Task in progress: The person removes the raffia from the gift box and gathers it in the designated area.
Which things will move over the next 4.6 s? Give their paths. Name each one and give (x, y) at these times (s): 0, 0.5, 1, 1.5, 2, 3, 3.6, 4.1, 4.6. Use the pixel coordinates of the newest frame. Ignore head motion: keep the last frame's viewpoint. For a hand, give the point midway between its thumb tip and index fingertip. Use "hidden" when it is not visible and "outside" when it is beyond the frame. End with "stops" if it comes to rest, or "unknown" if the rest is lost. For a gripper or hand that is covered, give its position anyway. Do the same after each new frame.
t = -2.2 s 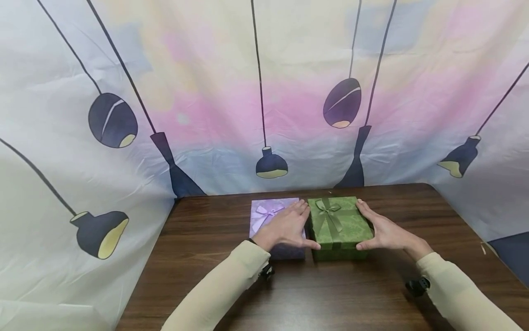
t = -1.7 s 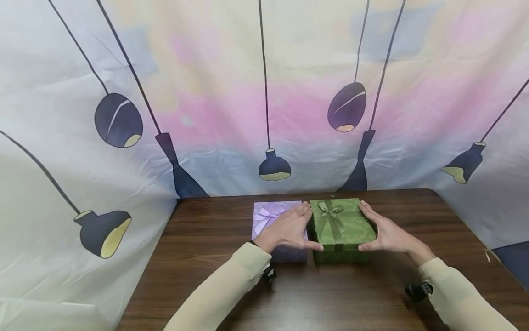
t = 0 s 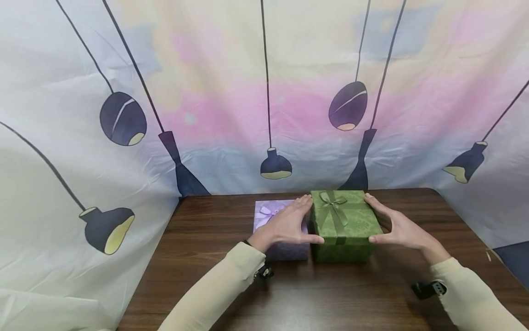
green gift box lid with bow: (345, 214) (348, 218) (348, 222) (351, 228) (355, 234) (360, 247) (363, 259) (364, 269) (363, 275)
left hand: (312, 218) (312, 222) (313, 227) (315, 233) (318, 238) unknown
right hand: (361, 218) (366, 216) (368, 222) (370, 226) (373, 229) (376, 239) (379, 252) (382, 258) (382, 261)

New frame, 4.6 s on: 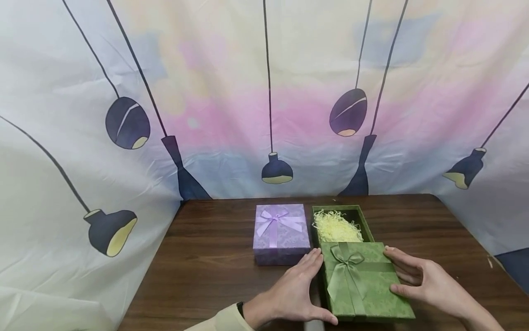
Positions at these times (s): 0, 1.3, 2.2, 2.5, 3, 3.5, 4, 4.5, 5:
green gift box lid with bow: (363, 279) (358, 302) stops
left hand: (324, 286) (321, 309) (320, 312) (320, 311) (319, 301) (322, 275) (320, 245) (319, 232) (317, 228)
right hand: (382, 266) (373, 290) (371, 297) stops

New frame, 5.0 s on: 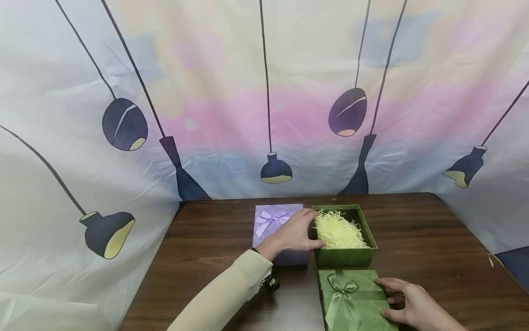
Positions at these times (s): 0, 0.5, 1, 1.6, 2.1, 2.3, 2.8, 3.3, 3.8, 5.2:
right hand: (373, 298) (372, 298) (373, 298) (370, 296) (368, 282) (363, 276) (353, 253) (345, 241) (341, 231) (325, 231)

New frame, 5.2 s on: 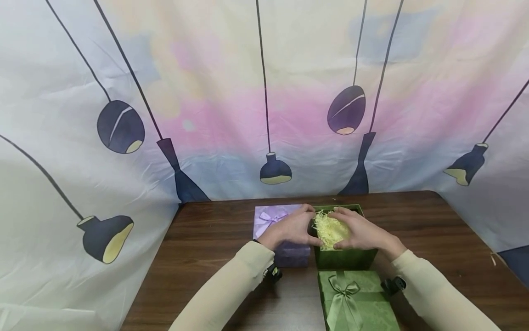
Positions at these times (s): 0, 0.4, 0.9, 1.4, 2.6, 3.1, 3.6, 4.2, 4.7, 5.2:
right hand: (325, 231) (322, 234) (322, 236) (322, 239) (325, 239) (324, 241) (323, 237) (320, 239) stops

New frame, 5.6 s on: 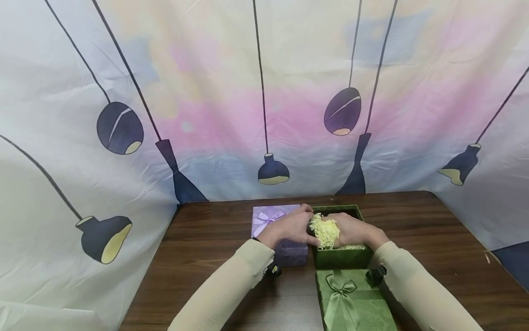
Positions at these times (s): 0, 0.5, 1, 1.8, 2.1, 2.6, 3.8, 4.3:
bunch of pale yellow raffia: (326, 232) (327, 230) (328, 228) (336, 226) (339, 224) (345, 221) (373, 218) (383, 217)
right hand: (316, 238) (318, 235) (320, 230) (329, 221) (331, 219) (338, 215) (364, 209) (375, 209)

